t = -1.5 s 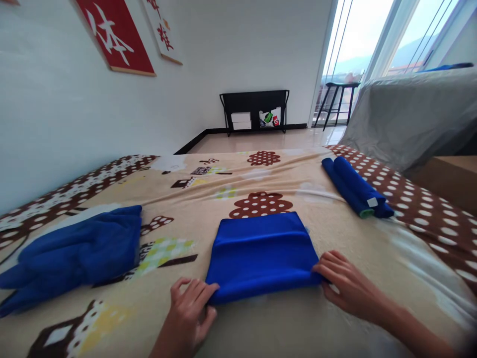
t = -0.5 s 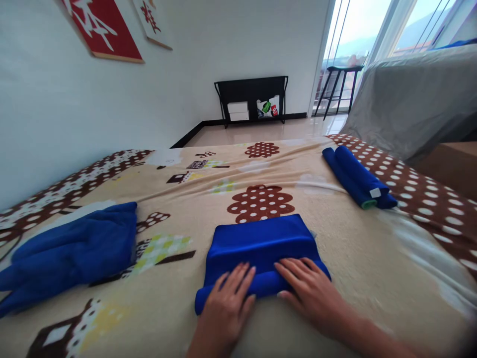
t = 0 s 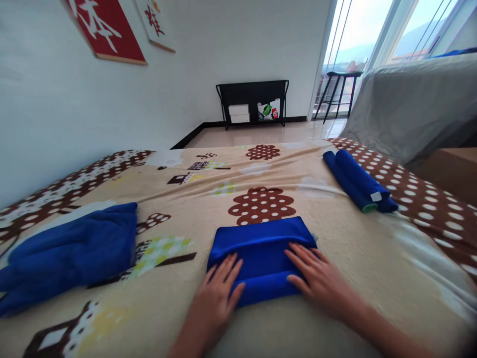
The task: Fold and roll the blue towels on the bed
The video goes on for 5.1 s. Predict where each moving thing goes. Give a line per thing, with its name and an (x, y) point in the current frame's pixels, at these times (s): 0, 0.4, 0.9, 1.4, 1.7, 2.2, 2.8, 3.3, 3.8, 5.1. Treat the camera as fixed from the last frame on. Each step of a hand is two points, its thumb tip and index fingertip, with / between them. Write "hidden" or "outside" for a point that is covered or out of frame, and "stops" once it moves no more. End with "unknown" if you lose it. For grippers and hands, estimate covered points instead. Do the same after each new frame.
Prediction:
bright blue towel: (262, 261) (262, 266) (263, 263) (262, 265) (262, 262) (263, 262) (261, 252) (262, 259) (261, 253) (259, 245)
left hand: (240, 288)/(245, 264) (218, 235)/(219, 231) (217, 224)/(219, 224) (213, 246)/(219, 229) (203, 313)/(221, 290) (219, 294)/(231, 278) (250, 279)/(255, 253) (235, 253)/(242, 234) (208, 295)/(227, 274) (255, 257)/(259, 235)
right hand: (290, 283)/(284, 256) (301, 217)/(300, 216) (296, 210)/(295, 211) (305, 236)/(296, 220) (333, 287)/(311, 269) (315, 279)/(300, 266) (276, 282)/(270, 253) (291, 245)/(280, 231) (320, 276)/(300, 263) (278, 254)/(264, 236)

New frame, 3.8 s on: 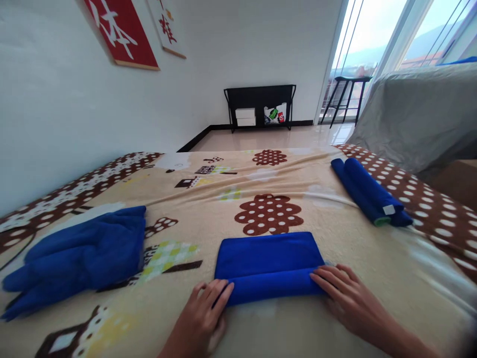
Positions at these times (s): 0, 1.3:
bright blue towel: (270, 266) (267, 257)
left hand: (216, 309)/(236, 287) (263, 270)/(268, 246)
right hand: (331, 294)/(310, 279) (287, 268)/(273, 247)

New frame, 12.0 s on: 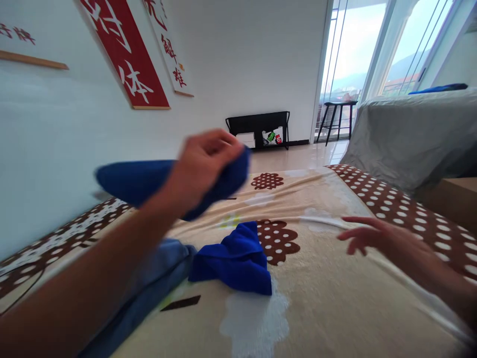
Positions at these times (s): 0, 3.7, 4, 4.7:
darker blue towel: (160, 182) hidden (292, 288) (286, 269)

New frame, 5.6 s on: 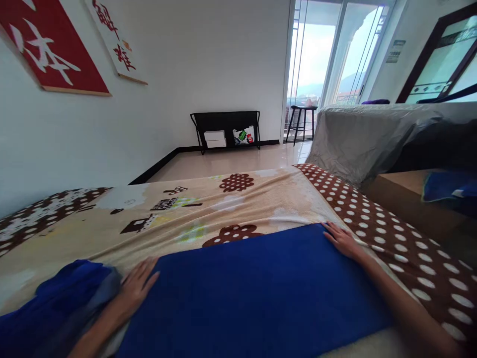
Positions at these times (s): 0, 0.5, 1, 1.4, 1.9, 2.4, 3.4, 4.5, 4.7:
darker blue towel: (257, 293) (256, 297) (256, 302) (264, 298) (261, 299) (268, 300) (279, 283) (245, 191) (256, 252)
left hand: (164, 270)/(165, 256) (169, 350)/(181, 311) unknown
right hand: (319, 234)/(316, 224) (347, 290)/(338, 264) (350, 288)/(340, 264) (288, 247)/(283, 235) (328, 245)/(325, 229) (375, 330)/(364, 304) (330, 357)/(312, 341) (329, 172)/(325, 157) (335, 267)/(331, 252)

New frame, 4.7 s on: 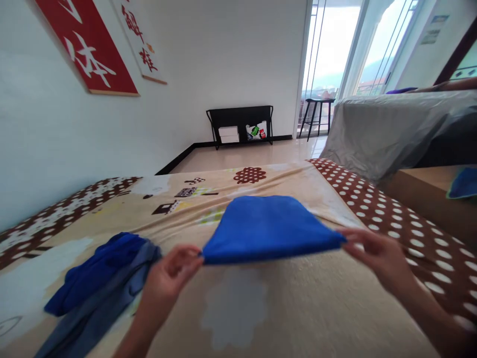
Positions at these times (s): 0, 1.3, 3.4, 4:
darker blue towel: (268, 231) (274, 281) (275, 281) (274, 273)
left hand: (204, 258)/(200, 252) (213, 323)/(216, 309) (211, 349)/(231, 340) unknown
right hand: (341, 246)/(338, 235) (347, 302)/(340, 289) (345, 338)/(329, 325) (338, 308)/(333, 297)

